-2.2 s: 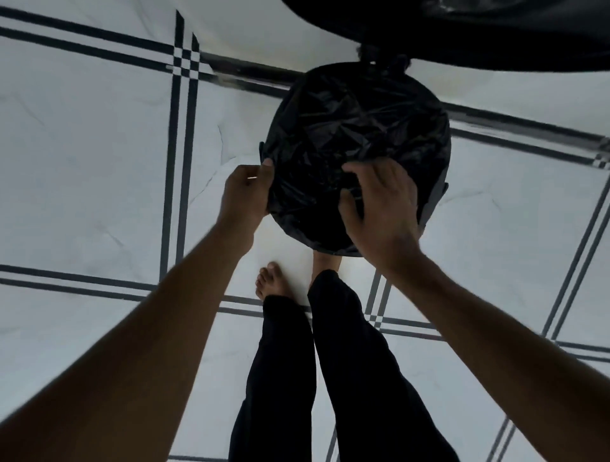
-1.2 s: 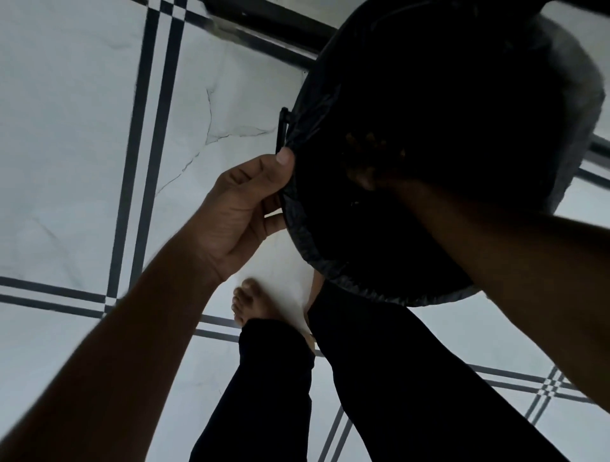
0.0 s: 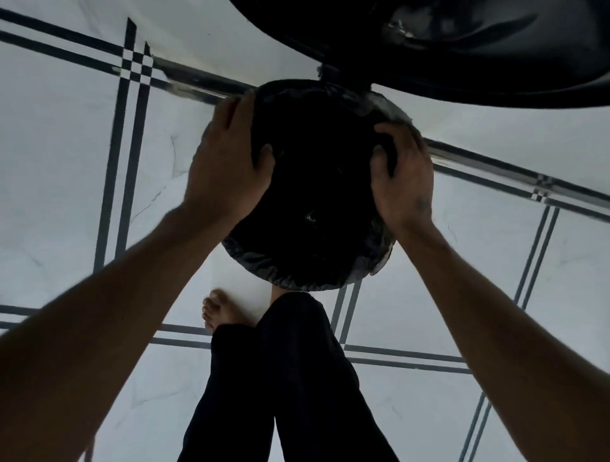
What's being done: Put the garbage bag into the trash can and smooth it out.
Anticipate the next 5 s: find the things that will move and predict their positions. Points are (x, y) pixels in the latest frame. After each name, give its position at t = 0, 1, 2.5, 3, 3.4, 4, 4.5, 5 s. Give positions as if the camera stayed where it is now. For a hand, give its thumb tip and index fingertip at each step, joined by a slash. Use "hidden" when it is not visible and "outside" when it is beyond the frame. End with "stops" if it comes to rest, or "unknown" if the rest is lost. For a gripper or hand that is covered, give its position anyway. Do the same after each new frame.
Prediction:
black garbage bag: (319, 186) (315, 186) (312, 184) (314, 184) (315, 182) (316, 180) (330, 183) (337, 182)
left hand: (266, 144)/(251, 91) (243, 118)/(250, 90) (205, 219)/(234, 221) (196, 214)/(239, 227) (192, 223)/(232, 233) (188, 189)/(221, 195) (237, 120)/(238, 91) (234, 125)/(232, 93)
right hand: (383, 149)/(380, 129) (394, 163)/(392, 147) (390, 249)/(385, 250) (388, 239)/(388, 242) (402, 263)/(401, 251) (357, 214)/(354, 192) (273, 173)/(284, 126) (283, 190)/(292, 166)

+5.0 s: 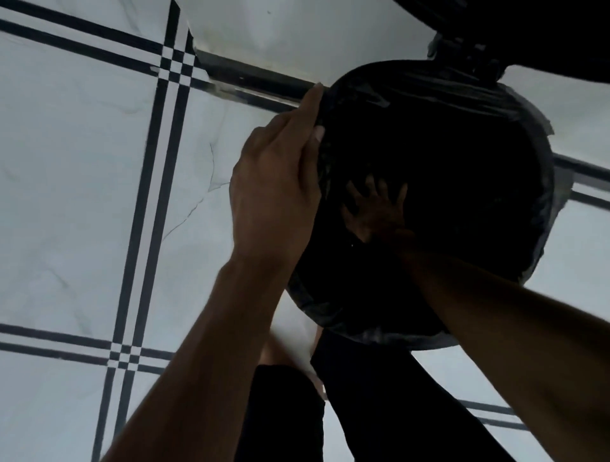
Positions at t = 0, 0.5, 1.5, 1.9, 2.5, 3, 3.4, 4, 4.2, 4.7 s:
black garbage bag: (424, 202) (426, 207) (415, 197) (412, 194) (410, 194) (415, 193) (406, 194) (409, 191) (409, 196) (400, 200)
right hand: (339, 207)/(349, 178) (372, 148)/(361, 141) unknown

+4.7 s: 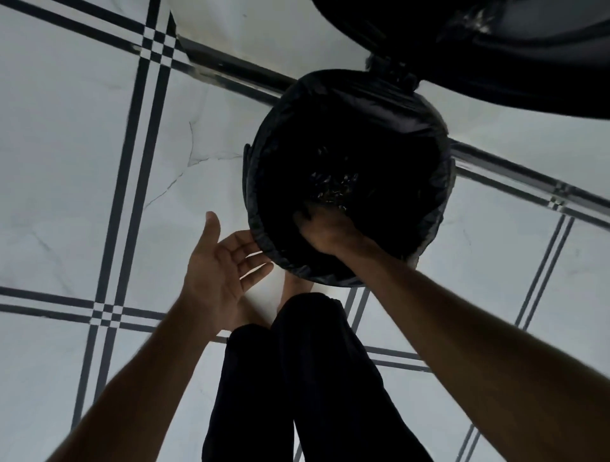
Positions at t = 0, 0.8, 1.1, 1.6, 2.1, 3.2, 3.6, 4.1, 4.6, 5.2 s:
black garbage bag: (350, 179) (355, 181) (356, 179) (350, 181) (349, 180) (347, 181) (355, 179) (353, 178) (358, 174) (376, 171)
left hand: (216, 213)/(266, 237) (246, 241)/(254, 249) (367, 243)/(387, 242) (429, 273)/(415, 281) (432, 280)/(427, 243) (436, 291)/(422, 231) (392, 313)/(409, 261) (244, 216)/(245, 218) (250, 213)/(270, 215) (207, 197)/(258, 216)
right hand: (295, 215)/(299, 209) (418, 231)/(422, 206) (441, 228)/(436, 234) (423, 239)/(399, 238) (433, 252)/(436, 242) (464, 179)/(449, 174) (443, 215)/(465, 183) (338, 235)/(338, 197) (321, 235)/(331, 219) (303, 176)/(316, 148)

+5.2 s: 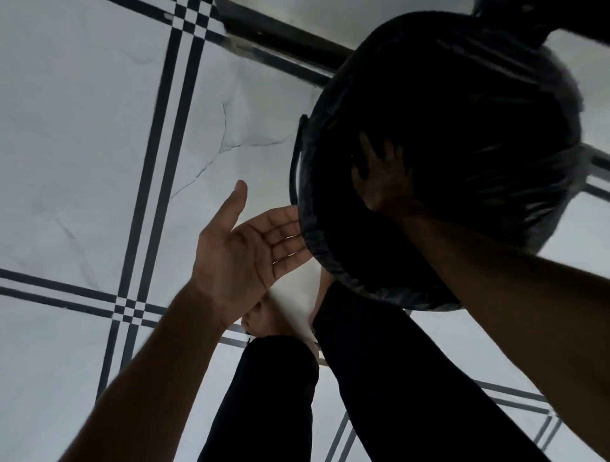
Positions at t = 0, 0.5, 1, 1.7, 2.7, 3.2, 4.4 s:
black garbage bag: (440, 162) (430, 167) (427, 153) (425, 168) (424, 169) (432, 173) (432, 172)
left hand: (244, 188)/(306, 213) (237, 189)/(299, 197) (255, 206)/(305, 215) (302, 258)/(340, 246) (297, 199)/(323, 206) (366, 82)/(350, 62) outside
right hand: (349, 167)/(365, 134) (356, 153)/(353, 154) (339, 193)/(333, 186) (512, 295)/(440, 271) (569, 232)/(539, 235) (562, 155)/(543, 150) outside

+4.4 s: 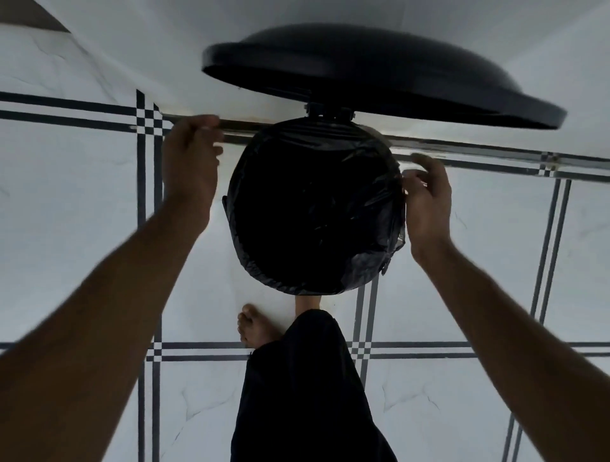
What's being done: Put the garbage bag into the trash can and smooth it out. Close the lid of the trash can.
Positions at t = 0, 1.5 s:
left hand: (215, 134)/(223, 123) (270, 346)/(276, 315)
right hand: (407, 179)/(408, 158) (410, 300)/(397, 270)

